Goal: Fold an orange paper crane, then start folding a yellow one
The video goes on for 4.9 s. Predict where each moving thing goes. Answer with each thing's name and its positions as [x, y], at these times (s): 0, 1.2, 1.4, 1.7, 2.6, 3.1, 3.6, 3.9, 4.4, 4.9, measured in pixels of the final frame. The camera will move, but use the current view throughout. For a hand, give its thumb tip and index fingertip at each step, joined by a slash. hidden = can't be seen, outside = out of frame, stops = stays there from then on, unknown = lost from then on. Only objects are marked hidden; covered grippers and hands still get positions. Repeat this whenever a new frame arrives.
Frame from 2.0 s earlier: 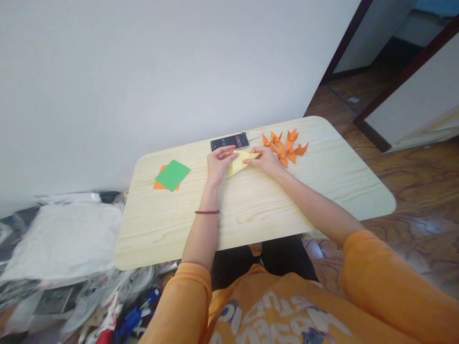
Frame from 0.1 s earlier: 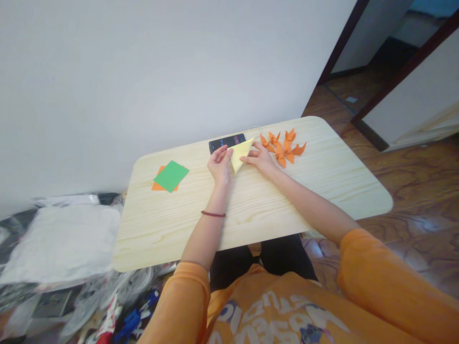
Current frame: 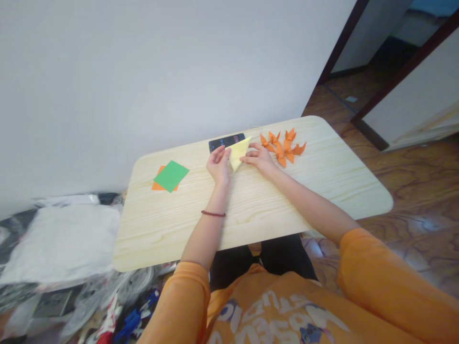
yellow origami paper: [238, 153] [242, 155] [243, 155] [243, 157] [240, 157] [241, 156] [235, 151] [233, 150] [227, 148] [222, 147]
left hand: [230, 147]/[223, 147] [235, 149]/[227, 149] [236, 150]/[228, 149] [236, 151]/[228, 148] [233, 151]/[225, 149] [233, 150]/[225, 151] [225, 151]/[218, 152] [222, 151]/[216, 153] [215, 149]/[211, 154] [210, 150]/[205, 154]
right hand: [239, 160]/[245, 149] [245, 148]/[249, 154] [248, 144]/[251, 148] [252, 142]/[255, 145] [251, 140]/[253, 150] [244, 144]/[247, 158] [233, 154]/[239, 165] [232, 156]/[238, 168] [230, 161]/[236, 171] [228, 163]/[236, 173]

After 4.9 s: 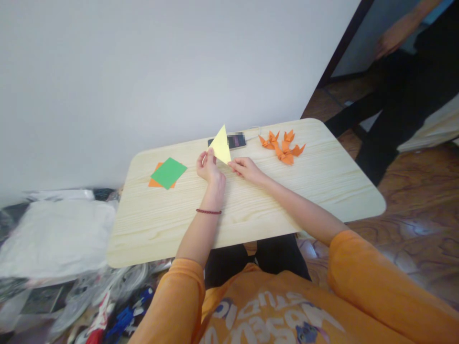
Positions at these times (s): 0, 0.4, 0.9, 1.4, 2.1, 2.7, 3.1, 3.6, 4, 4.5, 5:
yellow origami paper: [222, 146] [236, 150] [238, 149] [243, 150] [236, 151] [235, 149] [237, 144] [237, 145] [238, 149] stops
left hand: [209, 148]/[204, 152] [226, 146]/[219, 147] [232, 147]/[225, 146] [235, 149]/[228, 149] [229, 151]/[222, 144] [223, 149]/[221, 146] [231, 157]/[229, 145] [231, 156]/[232, 151] [232, 158]/[237, 154] stops
right hand: [227, 162]/[234, 172] [238, 149]/[246, 150] [240, 149]/[245, 147] [237, 154]/[242, 141] [244, 152]/[247, 141] [245, 156]/[239, 150] [243, 150]/[243, 149] [244, 155]/[242, 151] [246, 155]/[241, 155] [247, 159]/[241, 157] [246, 155]/[241, 154]

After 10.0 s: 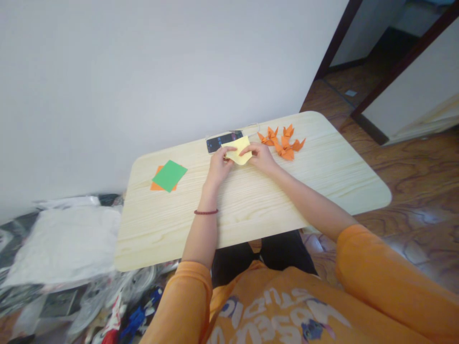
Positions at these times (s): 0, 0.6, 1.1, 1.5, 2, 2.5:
left hand: [231, 161]/[237, 150] [231, 157]/[238, 155] [232, 151]/[229, 144] [233, 152]/[229, 142] [234, 154]/[235, 150] [236, 149]/[233, 141]

